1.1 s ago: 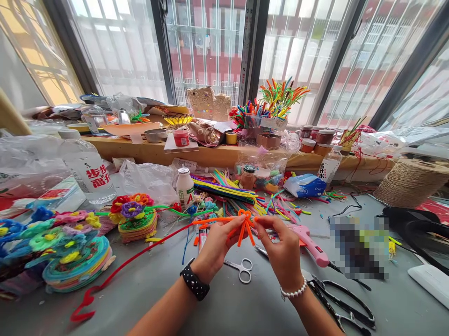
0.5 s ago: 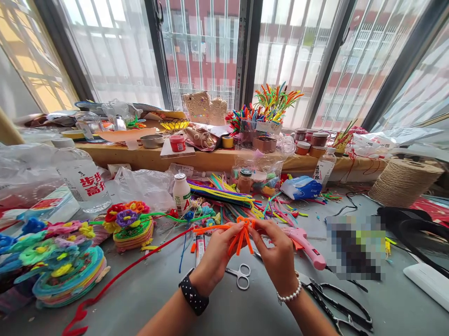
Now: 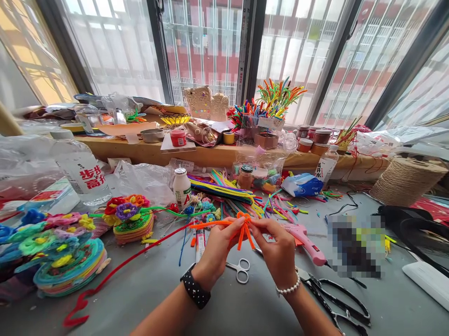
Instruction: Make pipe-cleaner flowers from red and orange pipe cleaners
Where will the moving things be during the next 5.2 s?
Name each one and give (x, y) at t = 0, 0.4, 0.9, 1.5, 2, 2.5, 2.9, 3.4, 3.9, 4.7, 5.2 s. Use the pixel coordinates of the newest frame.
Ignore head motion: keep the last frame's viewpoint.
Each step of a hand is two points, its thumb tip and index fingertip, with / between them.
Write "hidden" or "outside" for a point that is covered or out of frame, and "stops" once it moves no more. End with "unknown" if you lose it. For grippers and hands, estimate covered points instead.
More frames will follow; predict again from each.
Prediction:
orange pipe-cleaner flower: (244, 220) (246, 220) (245, 222) (247, 219) (247, 220) (252, 228) (252, 226) (248, 222) stops
left hand: (244, 220)/(246, 224) (246, 219)/(248, 223) (245, 219)/(252, 219) (247, 220)/(251, 219) (248, 222)/(253, 223) (255, 230)/(256, 236) (253, 226)/(255, 231) (251, 224)/(252, 225) (249, 223)/(252, 222) stops
right hand: (254, 227)/(250, 224) (256, 226)/(252, 219) (256, 230)/(247, 225) (256, 224)/(253, 226) (257, 224)/(255, 227) (255, 227)/(257, 238) (259, 223)/(256, 228) (254, 225)/(257, 240) (255, 223)/(255, 227) (256, 219)/(259, 237) (255, 221)/(253, 228)

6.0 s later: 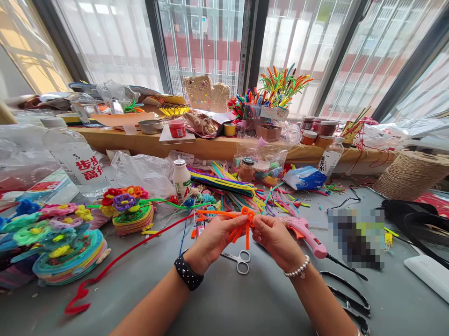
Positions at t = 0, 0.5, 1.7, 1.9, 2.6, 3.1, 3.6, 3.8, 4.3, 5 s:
left hand: (249, 217)/(253, 220) (247, 216)/(251, 216) (248, 215)/(249, 219) (248, 215)/(248, 217) (248, 215)/(249, 217) (248, 215)/(248, 218) (249, 215)/(246, 218) (248, 218)/(248, 219) (246, 213)/(245, 214) (246, 215)/(245, 218)
right hand: (252, 219)/(250, 227) (252, 219)/(252, 225) (249, 220)/(249, 228) (252, 216)/(252, 226) (259, 217)/(256, 214) (256, 222)/(248, 220) (252, 220)/(252, 227) (249, 219)/(252, 226) (250, 217)/(249, 222) (253, 223)/(248, 222)

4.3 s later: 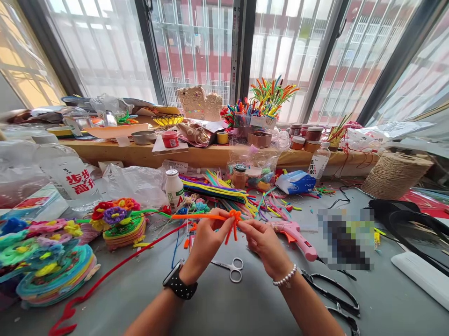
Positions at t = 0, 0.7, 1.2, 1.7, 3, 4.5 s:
orange pipe-cleaner flower: (234, 217) (237, 222) (239, 224) (239, 221) (239, 224) (237, 225)
right hand: (241, 225)/(240, 230) (244, 231)/(240, 230) (243, 228)/(245, 236) (244, 221)/(241, 226) (251, 221)/(248, 218) (247, 229)/(241, 226)

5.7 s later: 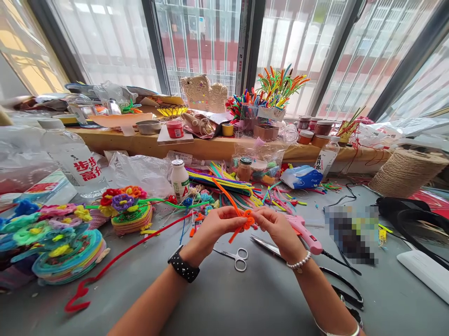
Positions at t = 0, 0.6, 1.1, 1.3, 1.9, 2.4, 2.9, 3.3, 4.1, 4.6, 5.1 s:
orange pipe-cleaner flower: (248, 218) (249, 223) (249, 226) (247, 226) (249, 227) (249, 227) (249, 226) (245, 209) (244, 210) (247, 214) (242, 212)
left hand: (249, 220)/(250, 218) (247, 220)/(246, 222) (250, 224)/(239, 214) (251, 226)/(241, 216) (251, 227)/(241, 217) (253, 225)/(242, 216) (249, 220)/(244, 212) (245, 211)/(248, 210) (236, 202)/(244, 209) (246, 216)/(247, 218) (242, 211)/(245, 212)
right hand: (253, 213)/(250, 222) (257, 216)/(249, 213) (255, 220)/(250, 221) (254, 222)/(252, 226) (251, 222)/(252, 229) (250, 216)/(256, 231) (254, 212)/(254, 227) (253, 210)/(247, 224) (254, 210)/(250, 211) (254, 211)/(249, 209) (249, 214)/(247, 220)

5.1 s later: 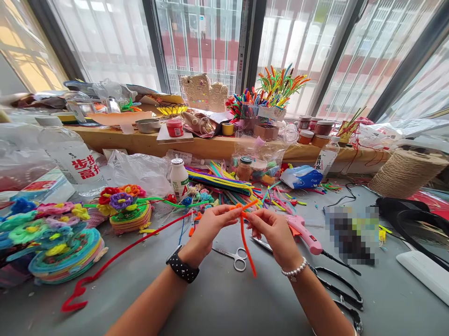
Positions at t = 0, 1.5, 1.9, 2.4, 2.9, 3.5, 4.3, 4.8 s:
left hand: (242, 210)/(244, 212) (245, 212)/(249, 216) (241, 209)/(245, 208) (243, 212)/(244, 212) (245, 213)/(245, 217) (246, 213)/(248, 215) (249, 217)/(248, 215) (246, 215)/(246, 215)
right hand: (249, 214)/(247, 220) (256, 212)/(253, 212) (254, 211)/(250, 211) (257, 210)/(256, 210) (253, 216)/(251, 213) (256, 217)/(250, 208) (256, 219)/(245, 215) (255, 213)/(251, 211)

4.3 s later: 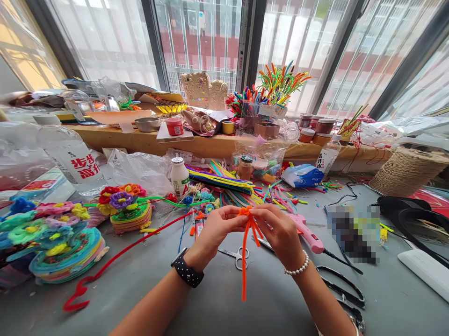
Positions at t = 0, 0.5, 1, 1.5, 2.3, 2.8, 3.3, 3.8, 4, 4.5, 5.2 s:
left hand: (251, 217)/(250, 214) (247, 214)/(248, 214) (248, 214)/(251, 215) (248, 217)/(251, 216) (247, 215)/(246, 217) (248, 215)/(246, 216) (246, 220)/(255, 218) (247, 213)/(245, 216) (250, 216)/(246, 219) (248, 216)/(245, 218) (246, 222)/(251, 223)
right hand: (258, 218)/(247, 214) (257, 212)/(253, 210) (254, 215)/(255, 222) (257, 213)/(254, 214) (257, 221)/(249, 218) (252, 217)/(250, 218) (251, 217)/(249, 223) (259, 216)/(252, 209) (255, 219)/(247, 216) (256, 219)/(246, 217) (255, 218)/(253, 223)

